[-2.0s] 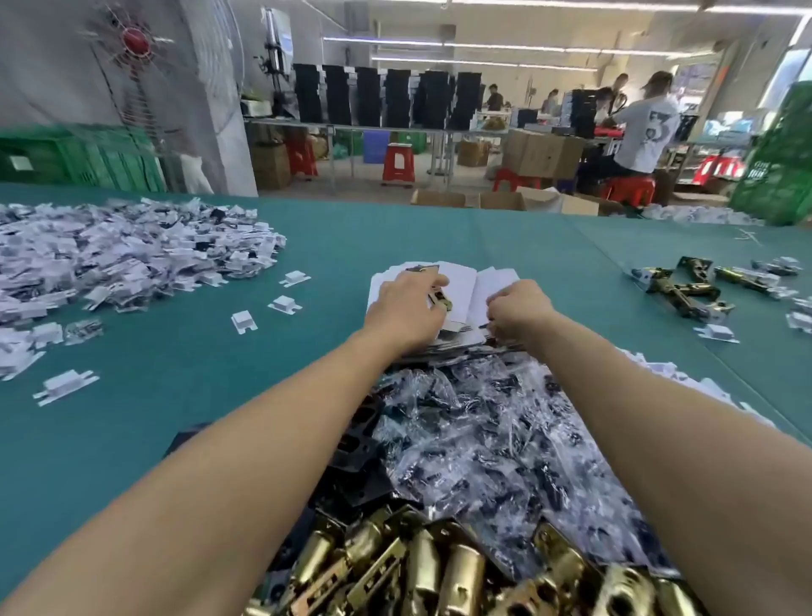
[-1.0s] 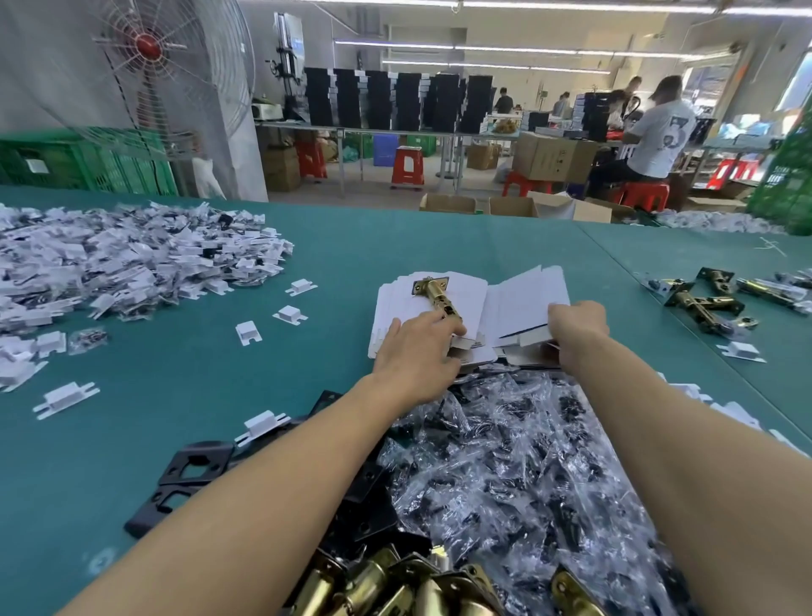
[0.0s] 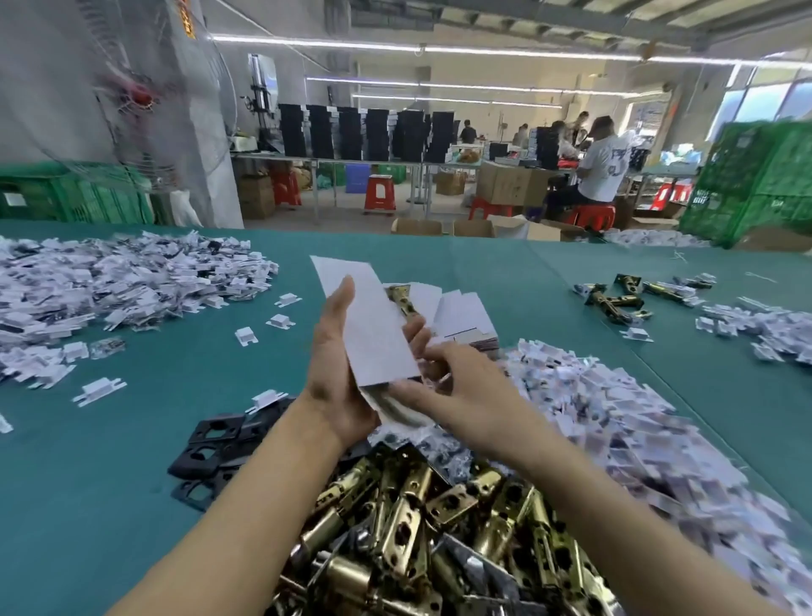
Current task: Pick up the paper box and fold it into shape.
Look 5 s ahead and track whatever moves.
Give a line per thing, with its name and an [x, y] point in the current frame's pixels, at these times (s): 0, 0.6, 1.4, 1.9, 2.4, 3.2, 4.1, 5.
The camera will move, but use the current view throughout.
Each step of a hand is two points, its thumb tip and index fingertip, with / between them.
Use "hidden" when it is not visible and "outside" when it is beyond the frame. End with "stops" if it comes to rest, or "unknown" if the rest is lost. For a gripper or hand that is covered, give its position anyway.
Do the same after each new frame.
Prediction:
white paper box: [370, 330] [380, 348] [391, 345] [399, 355] [405, 360] [388, 350] [365, 338] [329, 328]
left hand: [354, 279]/[422, 315] [384, 319]/[415, 339] [419, 385]/[394, 304] [411, 402]/[402, 303] [415, 404]/[407, 306] [421, 384]/[407, 307] [371, 287]/[390, 310] [379, 342]/[319, 302]
right hand: [390, 383]/[416, 381] [428, 374]/[398, 330] [404, 357]/[389, 341] [421, 347]/[427, 341] [425, 351]/[426, 342] [398, 379]/[397, 342] [390, 397]/[408, 364] [409, 526]/[353, 497]

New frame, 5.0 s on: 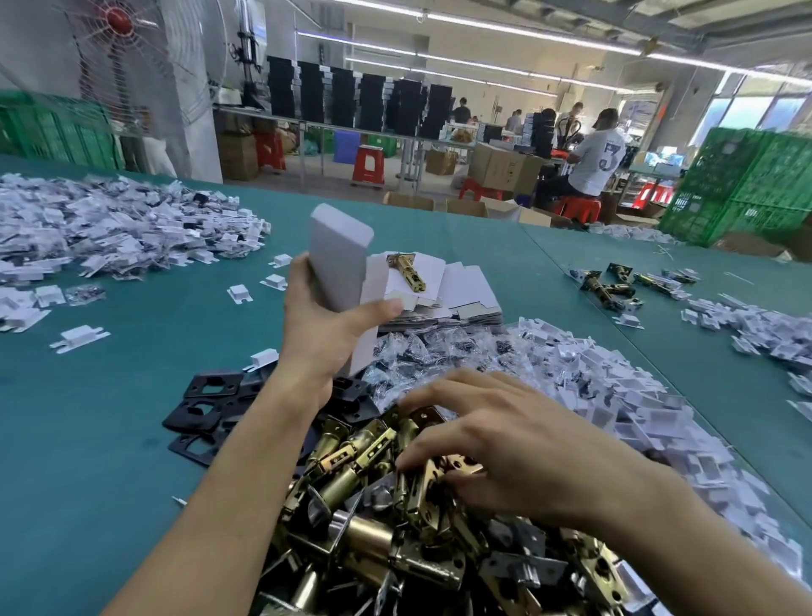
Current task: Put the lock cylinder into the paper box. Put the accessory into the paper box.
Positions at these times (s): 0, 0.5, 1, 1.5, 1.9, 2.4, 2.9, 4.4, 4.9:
white paper box: [348, 286] [374, 308] [387, 345] [377, 327] [379, 318] [381, 314] [369, 292] [406, 306] [425, 324]
brass lock cylinder latch: [425, 483] [494, 317] [417, 254] hidden hidden hidden hidden hidden hidden
small white plastic insert: hidden hidden hidden hidden hidden hidden hidden [621, 344] [497, 259]
left hand: [401, 303]/[336, 258] [412, 355]/[381, 283] [413, 384]/[414, 306] [404, 341]/[414, 296] [383, 316]/[413, 304] [374, 289]/[410, 300] [396, 290]/[382, 285] [418, 298]/[416, 302] [422, 328]/[429, 314]
right hand: [432, 485]/[377, 455] [482, 334]/[484, 298] [414, 271]/[429, 214] [387, 274]/[395, 262] [440, 279]/[433, 247] [474, 317]/[461, 264] [633, 418]/[620, 396] [622, 341]/[628, 314] [515, 254]/[512, 218]

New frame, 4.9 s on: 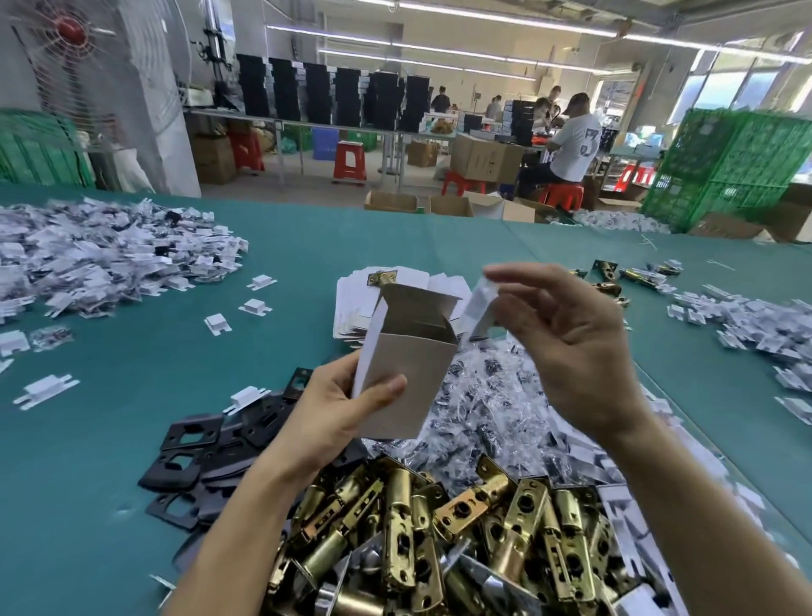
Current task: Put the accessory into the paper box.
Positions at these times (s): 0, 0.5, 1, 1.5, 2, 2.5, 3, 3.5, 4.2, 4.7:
white paper box: [406, 371] [403, 370] [371, 350] [378, 352] [394, 352] [397, 356] [370, 332] [284, 297] [327, 323] [369, 336]
small white plastic insert: [476, 309] [432, 312] [388, 321] [369, 316] hidden hidden hidden hidden hidden hidden
black strike plate: hidden hidden hidden hidden hidden hidden hidden [328, 428] [421, 320] [398, 291]
left hand: [403, 379]/[410, 357] [401, 383]/[412, 363] [424, 394]/[396, 349] [405, 397]/[405, 356] [406, 397]/[407, 356] [401, 390]/[402, 348] [375, 364]/[369, 323] [294, 302]/[279, 297] [347, 376]/[331, 343] [387, 397]/[370, 353]
right hand: [494, 303]/[489, 265] [433, 306]/[425, 290] [386, 317]/[374, 300] [378, 303]/[377, 283] [421, 313]/[406, 304] [420, 352]/[424, 344] [403, 324]/[385, 295] [322, 445]/[314, 413] [437, 316]/[420, 300] [410, 279]/[396, 277]

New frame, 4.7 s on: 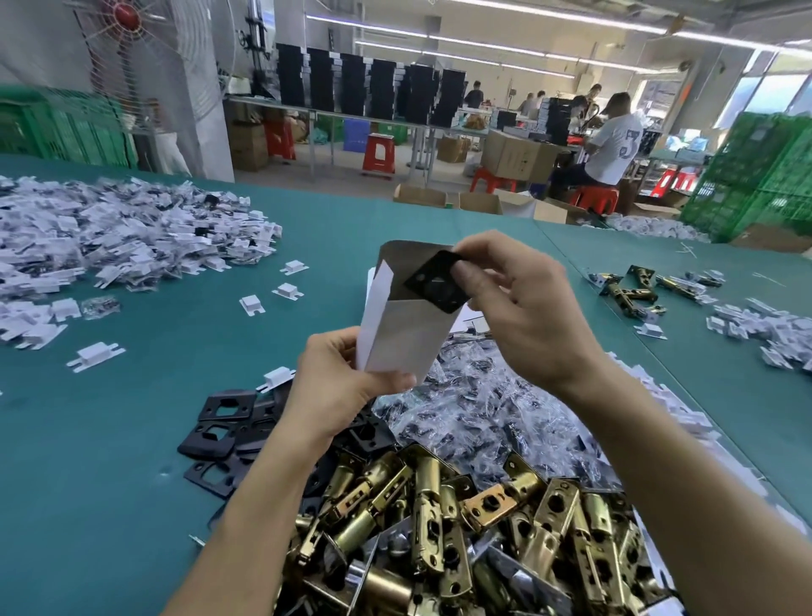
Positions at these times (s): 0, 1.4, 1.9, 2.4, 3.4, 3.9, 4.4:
white paper box: [406, 324] [413, 331] [411, 323] [415, 328] [383, 318] [389, 335] [409, 348]
black strike plate: [441, 281] [418, 303] [411, 289] hidden hidden hidden hidden
small clear bag of screws: hidden hidden hidden hidden hidden [447, 330] [404, 300]
left hand: [421, 385]/[406, 341] [422, 388]/[416, 356] [420, 386]/[415, 347] [426, 390]/[421, 355] [406, 353]/[391, 332] [407, 372]/[392, 341] [424, 384]/[418, 355]
right hand: [454, 269]/[441, 266] [435, 282]/[421, 276] [417, 271]/[397, 275] [415, 279]/[406, 268] [425, 427]/[440, 405] [461, 327]/[467, 315] [412, 301]/[418, 301]

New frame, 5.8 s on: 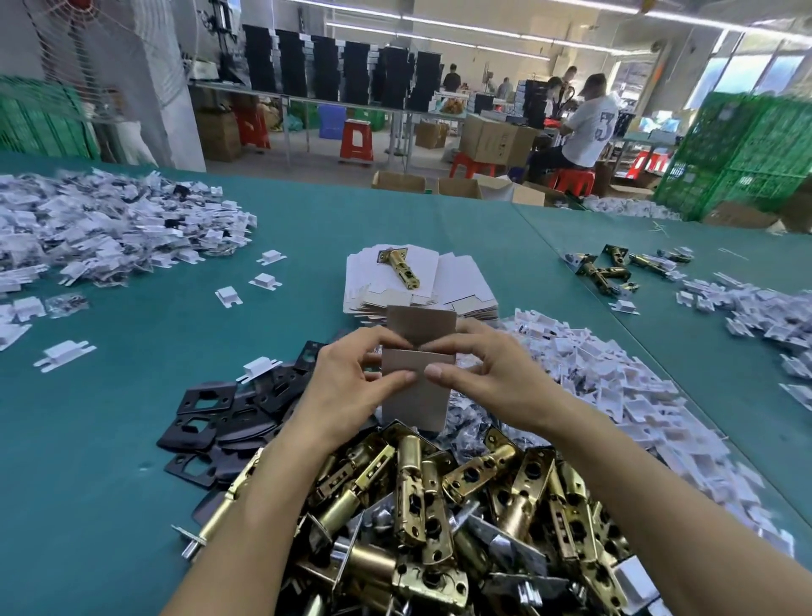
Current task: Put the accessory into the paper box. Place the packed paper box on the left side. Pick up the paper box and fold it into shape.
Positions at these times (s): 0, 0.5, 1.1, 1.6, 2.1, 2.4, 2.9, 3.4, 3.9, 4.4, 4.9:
white paper box: [416, 378] [412, 382] [406, 384] [408, 330] [357, 303] [259, 293] [263, 321] [262, 321] [249, 326] stops
white paper box: hidden hidden hidden hidden hidden [464, 279] [463, 283] [462, 279] [465, 277] [337, 316] [361, 334]
left hand: [414, 375]/[413, 350] [406, 371]/[381, 338] [405, 361]/[392, 353] [376, 322]/[375, 329] [323, 297]/[310, 305] [243, 297]/[213, 296] [288, 344]/[253, 324] [288, 351]/[251, 322] [384, 259]/[369, 269] [295, 250]/[382, 272] [385, 282]/[375, 294]
right hand: [428, 367]/[413, 344] [425, 343]/[427, 330] [426, 372]/[410, 346] [441, 328]/[451, 308] [404, 306]/[408, 292] [445, 343]/[436, 345] [491, 303]/[493, 302] [484, 295]/[496, 297] [488, 287]/[495, 280] [375, 378]/[382, 311] [401, 360]/[370, 302]

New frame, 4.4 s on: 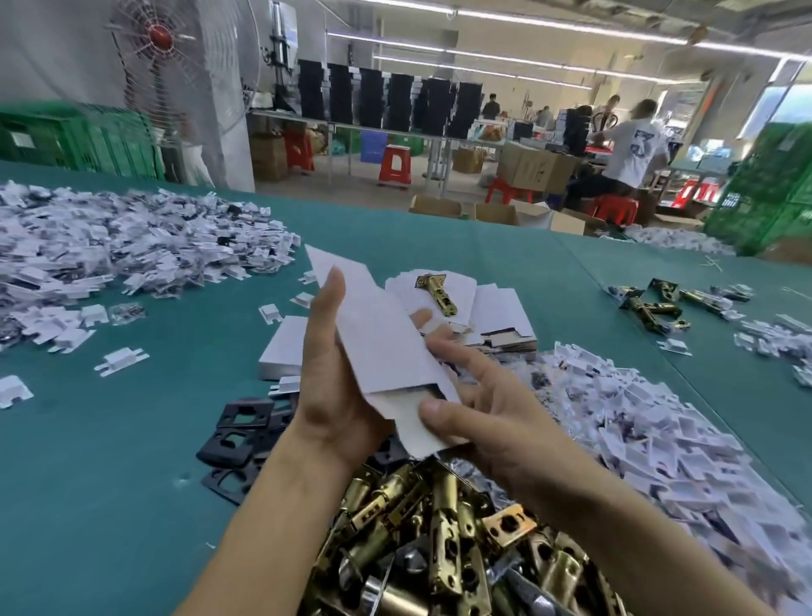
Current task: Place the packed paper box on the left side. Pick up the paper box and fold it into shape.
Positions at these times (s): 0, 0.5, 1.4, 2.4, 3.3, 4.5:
white paper box: [381, 345] [402, 364] [434, 340] [446, 360] [421, 357] [365, 321]
left hand: [345, 279]/[427, 304] [431, 315]/[416, 322] [457, 374]/[428, 309] [446, 398]/[433, 304] [453, 378]/[439, 297] [424, 316]/[350, 290]
right hand: [416, 412]/[424, 342] [443, 396]/[413, 333] [452, 332]/[435, 312] [469, 343]/[476, 345] [442, 370]/[437, 353] [451, 495]/[418, 455]

